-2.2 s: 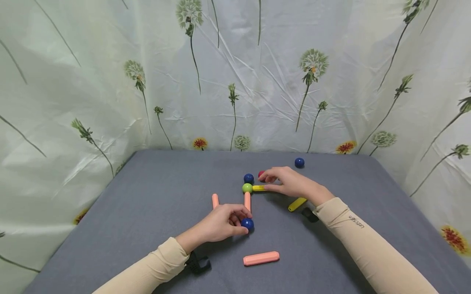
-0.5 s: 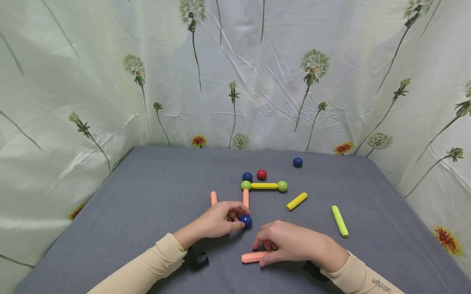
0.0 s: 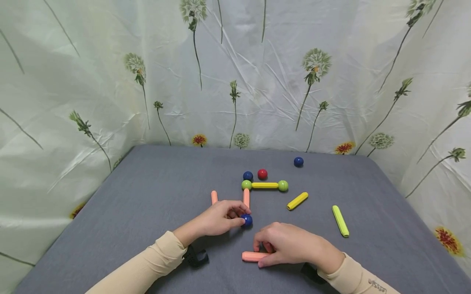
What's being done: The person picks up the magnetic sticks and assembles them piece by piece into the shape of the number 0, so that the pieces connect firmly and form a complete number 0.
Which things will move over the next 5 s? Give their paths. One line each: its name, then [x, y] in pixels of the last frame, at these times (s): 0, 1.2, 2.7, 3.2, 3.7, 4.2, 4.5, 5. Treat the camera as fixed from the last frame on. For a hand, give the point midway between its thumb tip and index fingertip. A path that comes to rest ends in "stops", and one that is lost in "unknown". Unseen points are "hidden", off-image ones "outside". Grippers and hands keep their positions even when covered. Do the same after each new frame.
pink magnetic stick: [258, 257] [253, 249] [246, 245] stops
right hand: [256, 262] [252, 252] [244, 246] [244, 247] [248, 244] [258, 209] [259, 189] [249, 173]

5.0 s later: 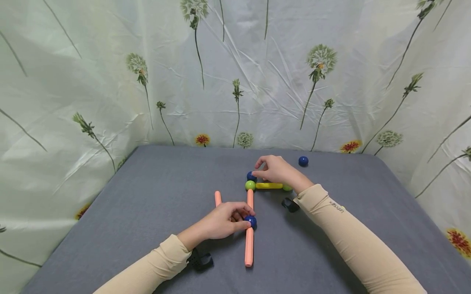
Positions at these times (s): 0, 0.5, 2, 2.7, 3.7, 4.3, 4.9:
blue magnetic ball: [252, 176] [252, 177] [255, 172] [263, 189] [269, 254] [264, 275] [257, 276]
right hand: [253, 173] [249, 172] [250, 174] [259, 190] [266, 256] [260, 278] [252, 279]

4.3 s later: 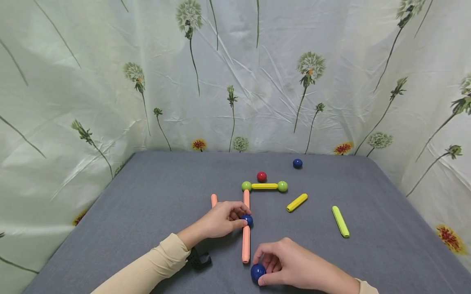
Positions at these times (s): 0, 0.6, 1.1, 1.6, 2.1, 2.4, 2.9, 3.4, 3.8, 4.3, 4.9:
left hand: [247, 222] [247, 221] [247, 222] [248, 222] [245, 229] [247, 247] [252, 277] stops
right hand: [255, 276] [247, 278] [246, 276] [247, 276] [256, 263] [264, 237] [256, 204] [236, 191] [225, 191] [215, 195] [209, 204]

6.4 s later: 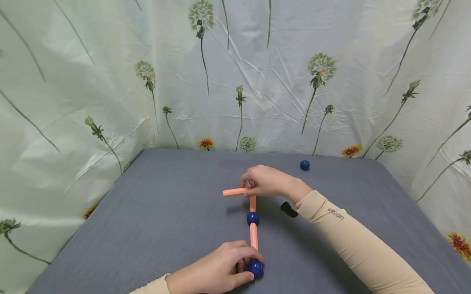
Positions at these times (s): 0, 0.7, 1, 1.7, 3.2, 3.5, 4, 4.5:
pink magnetic stick: [254, 239] [254, 235] [253, 234] [256, 234] [257, 228] stops
pink magnetic stick: [237, 192] [274, 214] [281, 232] [282, 262] stops
right hand: [242, 196] [280, 221] [287, 239] [287, 269] [286, 263] [286, 251] [280, 208] [277, 181]

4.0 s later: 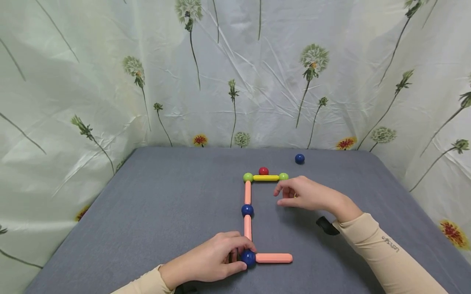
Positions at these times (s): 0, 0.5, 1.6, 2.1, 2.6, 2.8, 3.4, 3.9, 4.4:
red magnetic ball: [263, 171] [263, 171] [263, 171] [262, 171] [264, 170] [267, 167] [282, 168] [294, 180] [301, 202]
left hand: [249, 263] [249, 263] [249, 263] [249, 263] [250, 263] [250, 263] [254, 260] [265, 263] [267, 264]
right hand: [275, 203] [271, 177] [259, 167] [256, 171] [259, 171] [262, 168] [277, 171] [290, 183] [298, 204]

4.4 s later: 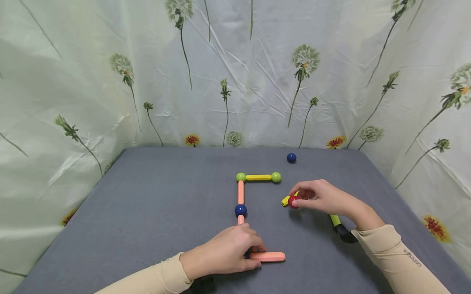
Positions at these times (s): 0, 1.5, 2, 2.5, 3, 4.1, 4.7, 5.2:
red magnetic ball: [294, 202] [294, 242] [293, 249] [292, 253] stops
left hand: [260, 263] [261, 262] [261, 262] [261, 261] [262, 262] [265, 262] [274, 260] [281, 260]
right hand: [290, 204] [291, 245] [291, 253] [289, 255] [291, 252] [295, 198] [293, 197] [293, 202]

